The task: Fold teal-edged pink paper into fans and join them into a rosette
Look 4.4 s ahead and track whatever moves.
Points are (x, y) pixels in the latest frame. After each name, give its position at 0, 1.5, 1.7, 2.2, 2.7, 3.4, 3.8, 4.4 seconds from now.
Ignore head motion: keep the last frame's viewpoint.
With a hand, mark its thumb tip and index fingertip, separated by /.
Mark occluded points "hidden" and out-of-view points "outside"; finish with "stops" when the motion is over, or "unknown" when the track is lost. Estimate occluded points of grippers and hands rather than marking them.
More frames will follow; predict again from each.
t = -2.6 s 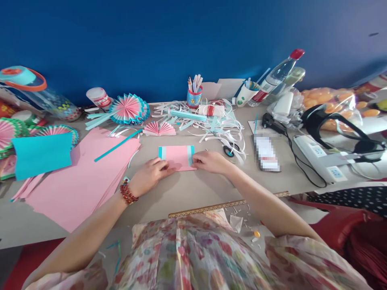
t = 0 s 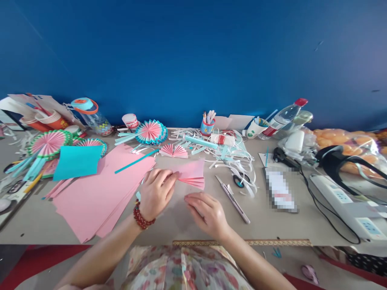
teal-edged pink pleated paper: (188, 173) (183, 184) stops
left hand: (174, 182)/(181, 176) (173, 196)/(172, 198) (171, 195)/(171, 197) (171, 188)/(169, 190) stops
right hand: (192, 207)/(183, 200) (192, 198)/(191, 197) (190, 196)/(189, 196) (191, 189)/(190, 191) (192, 189)/(190, 191) (191, 189)/(190, 190) (192, 190)/(191, 192) (192, 190)/(192, 193)

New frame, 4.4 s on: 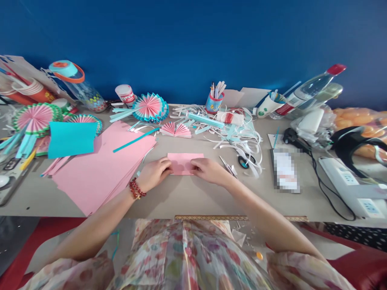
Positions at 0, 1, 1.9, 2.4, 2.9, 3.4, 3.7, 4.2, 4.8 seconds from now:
left hand: (172, 169)/(170, 171) (175, 176)/(185, 174) (179, 176)/(185, 174) (180, 178)/(188, 173) (180, 192)/(186, 173) (171, 200)/(179, 176) (165, 195)/(175, 178) (183, 184)/(184, 172) (178, 168)/(181, 167)
right hand: (194, 170)/(194, 173) (194, 171)/(194, 173) (203, 171)/(206, 172) (202, 171)/(203, 171) (200, 186)/(198, 175) (198, 191)/(198, 173) (202, 179)/(199, 174) (196, 181)/(190, 178) (198, 169)/(190, 162)

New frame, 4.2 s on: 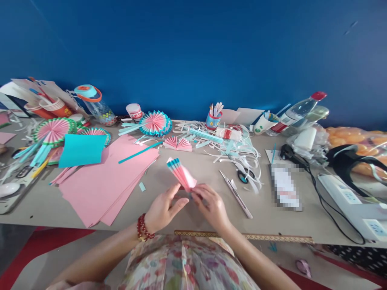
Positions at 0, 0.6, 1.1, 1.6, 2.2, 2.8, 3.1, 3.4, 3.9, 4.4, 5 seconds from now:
teal-edged pink pleated paper: (183, 175) (189, 177) (187, 184) stops
left hand: (183, 197)/(184, 185) (179, 180)/(182, 180) (175, 194)/(179, 193) (176, 192)/(175, 196) (175, 183)/(176, 187) (176, 184)/(175, 186) (176, 184)/(174, 187) stops
right hand: (196, 194)/(190, 191) (198, 182)/(191, 176) (198, 193)/(196, 192) (195, 195)/(194, 194) (193, 184)/(192, 186) (193, 184)/(192, 186) (194, 185)/(192, 186) (193, 185)/(192, 186) (194, 184)/(195, 186) stops

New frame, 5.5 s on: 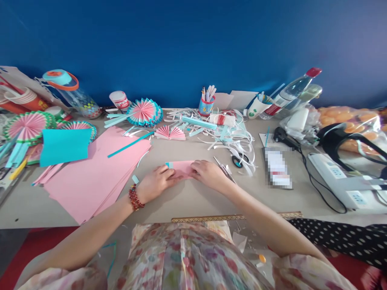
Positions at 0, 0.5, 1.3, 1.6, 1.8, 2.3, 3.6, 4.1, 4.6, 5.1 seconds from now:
teal-edged pink pleated paper: (183, 169) (185, 169) (185, 169) (185, 169) (184, 170) (184, 169) (183, 169) (183, 173) (182, 183) (180, 175)
left hand: (171, 180)/(183, 178) (168, 178)/(185, 177) (169, 178)/(185, 178) (170, 179)/(184, 177) (164, 186)/(175, 178) (166, 199)/(172, 177) (172, 171)/(178, 168) (171, 181)/(171, 184) (175, 183)/(177, 184) (165, 181)/(170, 181)
right hand: (191, 173)/(194, 174) (202, 173)/(205, 173) (201, 174)/(205, 172) (204, 181)/(196, 177) (201, 186)/(196, 177) (199, 177)/(199, 179) (190, 171)/(187, 169) (194, 182)/(193, 184) (191, 184)/(190, 184) (192, 187)/(189, 180)

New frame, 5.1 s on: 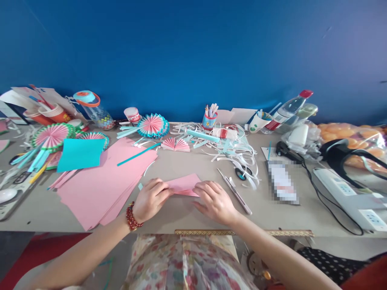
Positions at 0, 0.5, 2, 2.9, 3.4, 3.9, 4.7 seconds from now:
left hand: (169, 191)/(174, 190) (168, 191)/(173, 191) (171, 186)/(169, 188) (171, 186)/(167, 188) (171, 187)/(167, 190) stops
right hand: (195, 197)/(193, 190) (198, 191)/(196, 193) (186, 186)/(188, 188) (186, 185)/(188, 188) (186, 184)/(188, 187) (190, 185)/(191, 188) (192, 186)/(194, 187)

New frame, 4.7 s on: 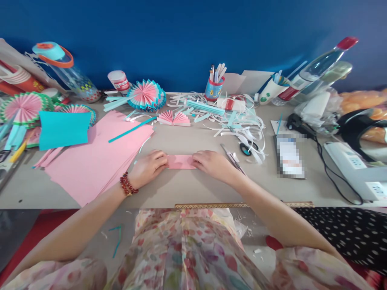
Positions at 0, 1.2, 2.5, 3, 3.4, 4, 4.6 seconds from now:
teal-edged pink pleated paper: (181, 162) (183, 162) (182, 161) (182, 162) (179, 160) (194, 156) (188, 147)
left hand: (168, 164)/(166, 168) (168, 164)/(166, 167) (181, 205)/(184, 169) (172, 197)/(171, 165) (161, 175)/(158, 156) (187, 163)/(191, 161) (178, 152)/(184, 150)
right hand: (193, 162)/(194, 164) (195, 165)/(198, 163) (190, 185)/(186, 169) (192, 188)/(188, 169) (192, 168)/(187, 166) (189, 175)/(187, 168) (196, 150)/(194, 150)

